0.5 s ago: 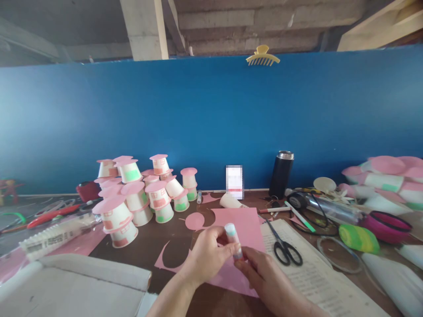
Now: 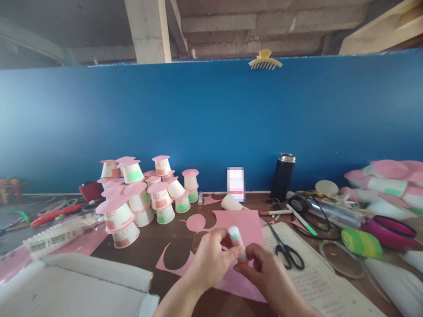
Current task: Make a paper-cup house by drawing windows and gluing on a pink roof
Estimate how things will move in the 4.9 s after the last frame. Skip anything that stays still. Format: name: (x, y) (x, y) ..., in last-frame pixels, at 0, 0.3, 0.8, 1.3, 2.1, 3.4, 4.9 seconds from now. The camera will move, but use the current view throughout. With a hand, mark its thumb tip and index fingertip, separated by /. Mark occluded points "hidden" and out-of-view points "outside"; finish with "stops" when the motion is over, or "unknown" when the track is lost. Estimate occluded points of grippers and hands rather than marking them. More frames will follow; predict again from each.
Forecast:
glue stick: (238, 244) (238, 244) (239, 245) (238, 243) (238, 245) (234, 244) (313, 208)
left hand: (244, 246)/(241, 250) (242, 248)/(239, 250) (243, 248)/(241, 251) (242, 248)/(239, 250) (242, 248)/(239, 250) (239, 244)/(238, 249) (231, 249)/(235, 256)
right hand: (237, 264)/(243, 265) (238, 261)/(238, 265) (238, 264)/(245, 265) (237, 260)/(234, 260) (237, 261)/(232, 244) (238, 263)/(236, 234) (305, 218)/(307, 225)

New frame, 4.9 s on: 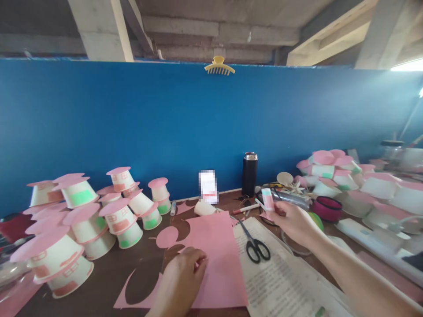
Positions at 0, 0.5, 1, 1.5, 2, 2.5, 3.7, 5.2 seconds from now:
glue stick: (268, 203) (270, 214) (266, 221) (268, 223) (269, 225) stops
white marker with pink end: (249, 208) (249, 208) (249, 208) (245, 208) (242, 190) (206, 248) (214, 278) hidden
pink marker cap: (236, 212) (236, 212) (236, 212) (236, 212) (233, 187) (222, 226) (193, 251) (177, 242)
white paper cup: (204, 209) (204, 209) (204, 209) (204, 209) (204, 209) (204, 209) (204, 209) (197, 197)
left hand: (202, 258)/(207, 264) (194, 251)/(199, 258) (192, 247)/(196, 253) (192, 247)/(197, 252) (191, 247)/(197, 250) (196, 235)/(199, 247) (193, 231)/(193, 249) (189, 189)/(189, 191)
right hand: (266, 211)/(269, 216) (271, 222)/(273, 224) (273, 228)/(272, 226) (247, 207)/(246, 202) (234, 192)/(235, 189) (214, 229)/(213, 239) (198, 257)/(208, 278) unknown

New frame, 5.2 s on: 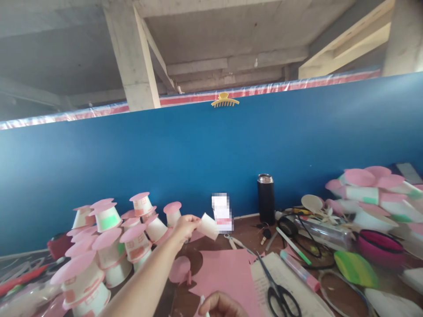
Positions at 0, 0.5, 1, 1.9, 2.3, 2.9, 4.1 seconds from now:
white marker with pink end: hidden outside (231, 296) (240, 289) (234, 296) outside (238, 284)
white paper cup: (208, 226) (182, 255) (205, 247) (208, 269) (203, 273) (200, 276) (217, 295)
left hand: (201, 216)/(201, 218) (177, 279)/(176, 285) (198, 265)/(199, 270) (197, 293)/(201, 306) (195, 293)/(203, 292) (194, 291)/(195, 290) (196, 296)/(206, 303)

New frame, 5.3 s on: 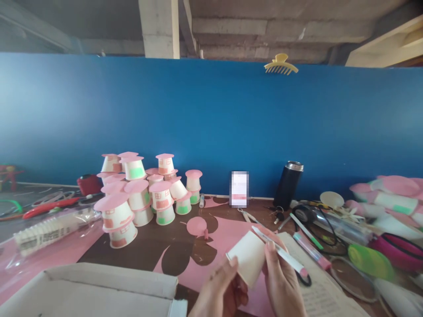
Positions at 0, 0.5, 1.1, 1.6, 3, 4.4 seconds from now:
white marker with pink end: (281, 252) (286, 274) (276, 273) (275, 270) (279, 269) (273, 268)
white paper cup: (248, 257) (228, 240) (232, 243) stops
left hand: (236, 256)/(245, 266) (225, 252)/(225, 253) (230, 257)/(229, 258) stops
right hand: (263, 243)/(253, 231) (256, 258)/(251, 239) (250, 260)/(247, 255) (251, 258)/(247, 252) (252, 257)/(249, 253) (249, 258)/(246, 254)

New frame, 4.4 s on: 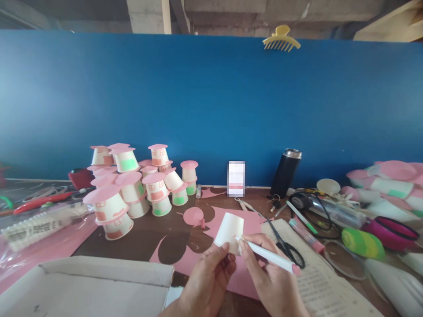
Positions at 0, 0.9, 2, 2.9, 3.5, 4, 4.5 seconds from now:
white marker with pink end: (268, 254) (266, 257) (262, 262) (266, 241) (278, 266) (269, 259) (268, 259)
white paper cup: (229, 232) (228, 232) (227, 229) (239, 238) (230, 234) (232, 236) (233, 236)
left hand: (226, 245)/(226, 245) (227, 243)/(228, 244) (224, 240)/(225, 242) (240, 255)/(237, 255) (229, 245)/(228, 250) (236, 250)/(237, 257) (238, 251)/(239, 255)
right hand: (244, 245)/(241, 242) (241, 248)/(237, 249) (239, 253)/(235, 253) (248, 229)/(249, 225) (255, 247)/(246, 230) (247, 244)/(245, 244) (246, 245)/(243, 244)

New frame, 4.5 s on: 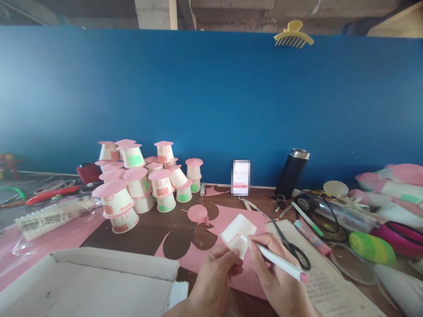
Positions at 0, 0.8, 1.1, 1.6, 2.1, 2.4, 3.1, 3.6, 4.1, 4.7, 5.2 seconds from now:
left hand: (243, 249)/(244, 253) (241, 248)/(243, 255) (240, 246)/(241, 251) (236, 244)/(233, 247) unknown

